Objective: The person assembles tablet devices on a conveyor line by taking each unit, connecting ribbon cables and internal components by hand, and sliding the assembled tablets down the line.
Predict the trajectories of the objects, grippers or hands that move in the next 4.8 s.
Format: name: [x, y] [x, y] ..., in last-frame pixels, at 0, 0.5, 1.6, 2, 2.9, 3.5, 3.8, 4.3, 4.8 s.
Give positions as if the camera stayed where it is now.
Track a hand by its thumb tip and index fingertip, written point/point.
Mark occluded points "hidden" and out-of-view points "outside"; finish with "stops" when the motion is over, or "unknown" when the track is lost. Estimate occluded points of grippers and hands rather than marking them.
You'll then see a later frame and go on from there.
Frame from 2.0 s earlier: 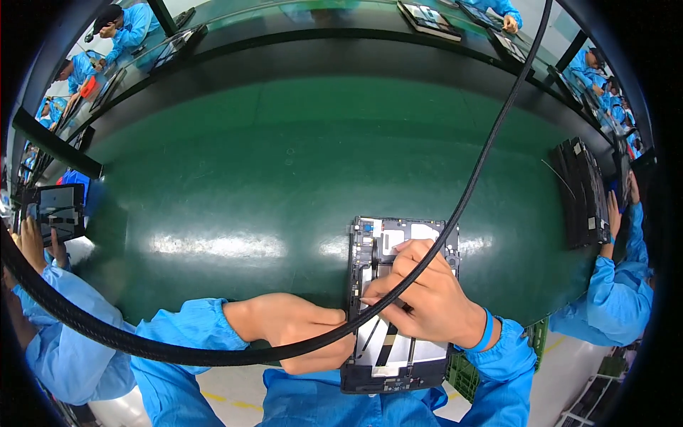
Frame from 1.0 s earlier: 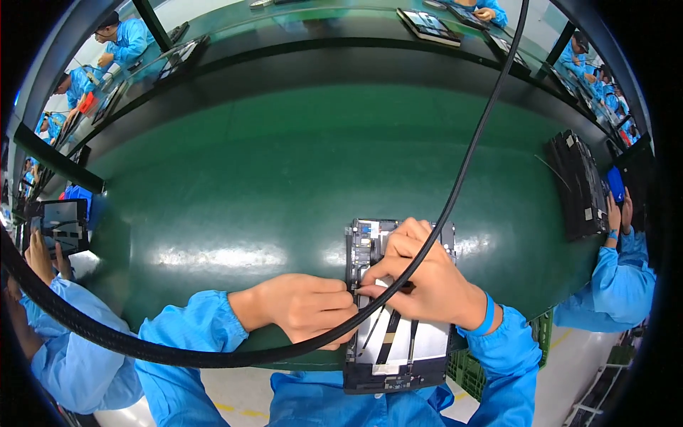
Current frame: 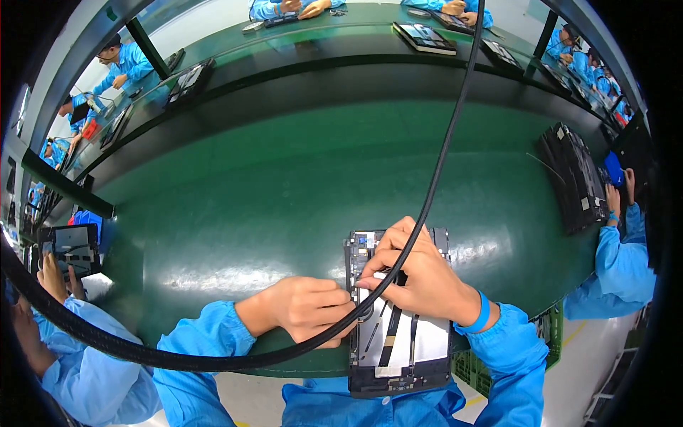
open tablet assembly with ribbon cables: [399, 314] [402, 317] [387, 299] [383, 298] [376, 290] [393, 317] [399, 310] [324, 118] [270, 99]
left hand: [347, 323]/[348, 313] [337, 303]/[345, 291] [340, 292]/[354, 279] [340, 291]/[356, 279] [339, 290]/[357, 278] [337, 292]/[356, 281] [368, 407]/[397, 396] [306, 180]/[320, 170] [287, 163]/[295, 154]
right hand: [365, 286]/[370, 277] [368, 279]/[364, 271] [373, 269]/[372, 260] [374, 269]/[371, 263] [377, 272]/[376, 267] [416, 210]/[411, 200] [439, 195]/[434, 181] [473, 183]/[473, 168] [567, 208]/[587, 179]

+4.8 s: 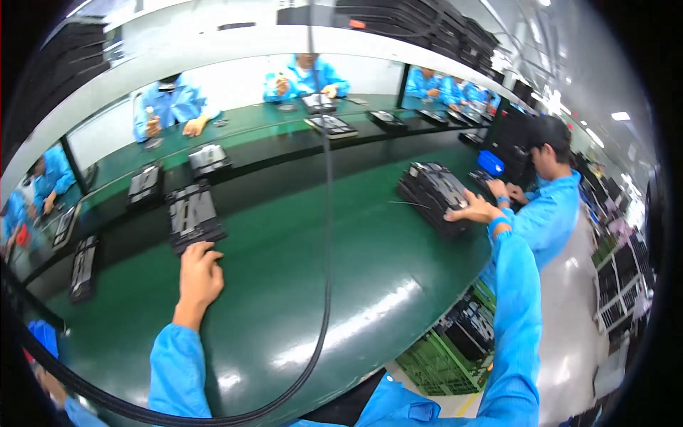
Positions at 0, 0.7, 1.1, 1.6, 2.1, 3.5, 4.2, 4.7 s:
open tablet assembly with ribbon cables: [194, 216] [117, 355] stops
open tablet assembly with ribbon cables: [440, 190] [313, 306] [305, 357] [316, 368] [319, 363] [334, 357] stops
left hand: [212, 266]/[217, 257] [262, 319]/[261, 288] [255, 332]/[249, 312] [268, 364]/[268, 327] [277, 372]/[275, 325] [286, 376]/[299, 356] [297, 372]/[297, 355] [300, 364]/[308, 348]
right hand: [447, 221]/[461, 189] [344, 359]/[351, 304] [306, 333]/[298, 323] [293, 332]/[293, 323] [306, 336]/[302, 328] [333, 343]/[330, 336] [335, 332]/[337, 325] [348, 322]/[350, 317]

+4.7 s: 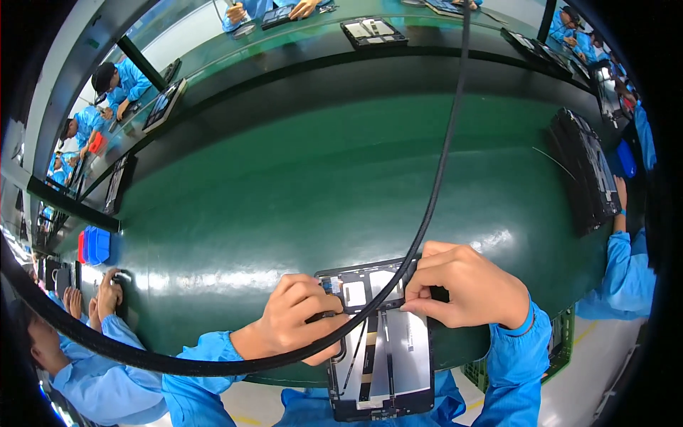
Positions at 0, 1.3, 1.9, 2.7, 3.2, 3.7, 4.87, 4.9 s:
left hand: [333, 331]/[349, 319] [371, 361]/[400, 343] [361, 359]/[354, 351] [377, 347]/[387, 334] [376, 345]/[386, 331] [376, 347]/[388, 331] [385, 341]/[388, 328] [386, 340]/[389, 328]
right hand: [412, 309]/[418, 303] [426, 308]/[429, 297] [425, 310]/[427, 299] [426, 311]/[429, 299] [417, 298]/[420, 289] [410, 293]/[410, 284] [392, 288]/[381, 260] [396, 288]/[381, 257]

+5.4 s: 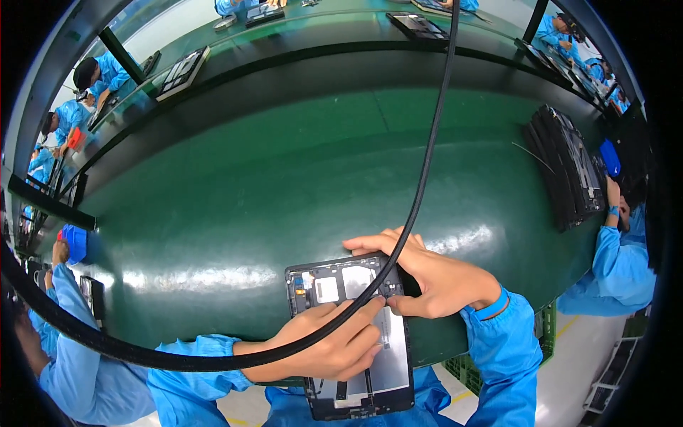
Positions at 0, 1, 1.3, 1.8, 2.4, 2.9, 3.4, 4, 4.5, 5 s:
left hand: [368, 342]/[358, 332] [308, 386]/[295, 374] [310, 388]/[291, 378] [308, 395]/[305, 385] [304, 391]/[312, 382] [307, 384]/[298, 377] [311, 377]/[289, 363] [310, 378]/[308, 360] [313, 363]/[309, 344] [298, 335]/[292, 327]
right hand: [399, 302]/[350, 246] [336, 364]/[322, 360] [348, 359]/[327, 364] [353, 365]/[342, 359] [329, 334]/[317, 324] [344, 325]/[325, 318] [350, 322]/[331, 314] [338, 320]/[318, 315] [327, 315]/[313, 313] [320, 312]/[312, 308]

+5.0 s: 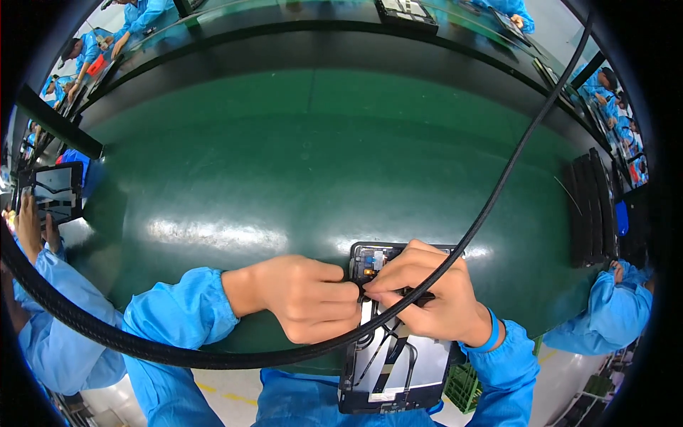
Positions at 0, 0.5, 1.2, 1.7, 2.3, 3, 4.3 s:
open tablet assembly with ribbon cables: [401, 328] [380, 325] [420, 336] [395, 349] [333, 71] [304, 67] [234, 63]
open tablet assembly with ribbon cables: [603, 206] [603, 206] [603, 206] [603, 206] [604, 212] [586, 191] [596, 177]
left hand: [343, 316]/[341, 306] [348, 314]/[353, 300] [345, 315]/[344, 292] [312, 402]/[341, 406] [294, 129]/[310, 121] [284, 134]/[294, 123] [303, 177]/[317, 170]
right hand: [378, 294]/[374, 288] [389, 293]/[373, 277] [375, 285]/[361, 268] [424, 211]/[433, 181] [583, 188]/[607, 173] [580, 222]/[604, 213] [580, 245]/[627, 219]

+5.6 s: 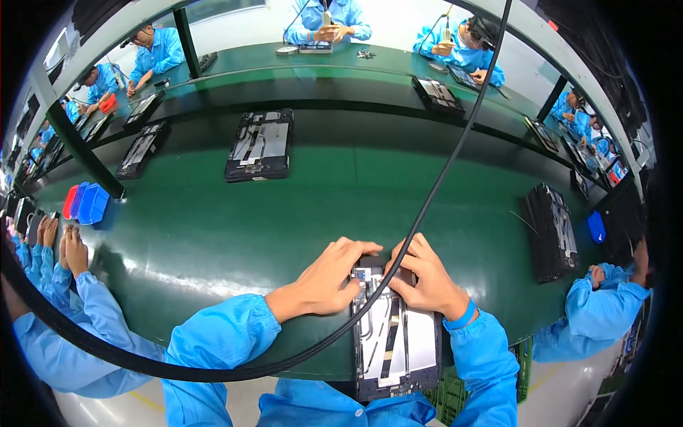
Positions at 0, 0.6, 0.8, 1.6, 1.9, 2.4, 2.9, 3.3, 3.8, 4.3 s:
open tablet assembly with ribbon cables: [396, 329] [399, 321] [399, 319] [402, 315] [403, 314] [407, 315] stops
left hand: [355, 279]/[373, 245] [350, 307]/[394, 257] [350, 307]/[392, 257] [344, 312]/[396, 273] [344, 310]/[400, 264] [347, 313]/[362, 303] [357, 314]/[366, 299] [355, 319]/[367, 303] [380, 322]/[395, 310] [403, 341]/[421, 318]
right hand: [385, 283]/[390, 274] [389, 283]/[395, 278] [391, 294]/[396, 288] [393, 297]/[398, 292] [401, 303]/[406, 297] [411, 303]/[417, 297] [413, 307]/[418, 300] [413, 303]/[421, 298] [434, 292]/[436, 288] [433, 298]/[436, 293]

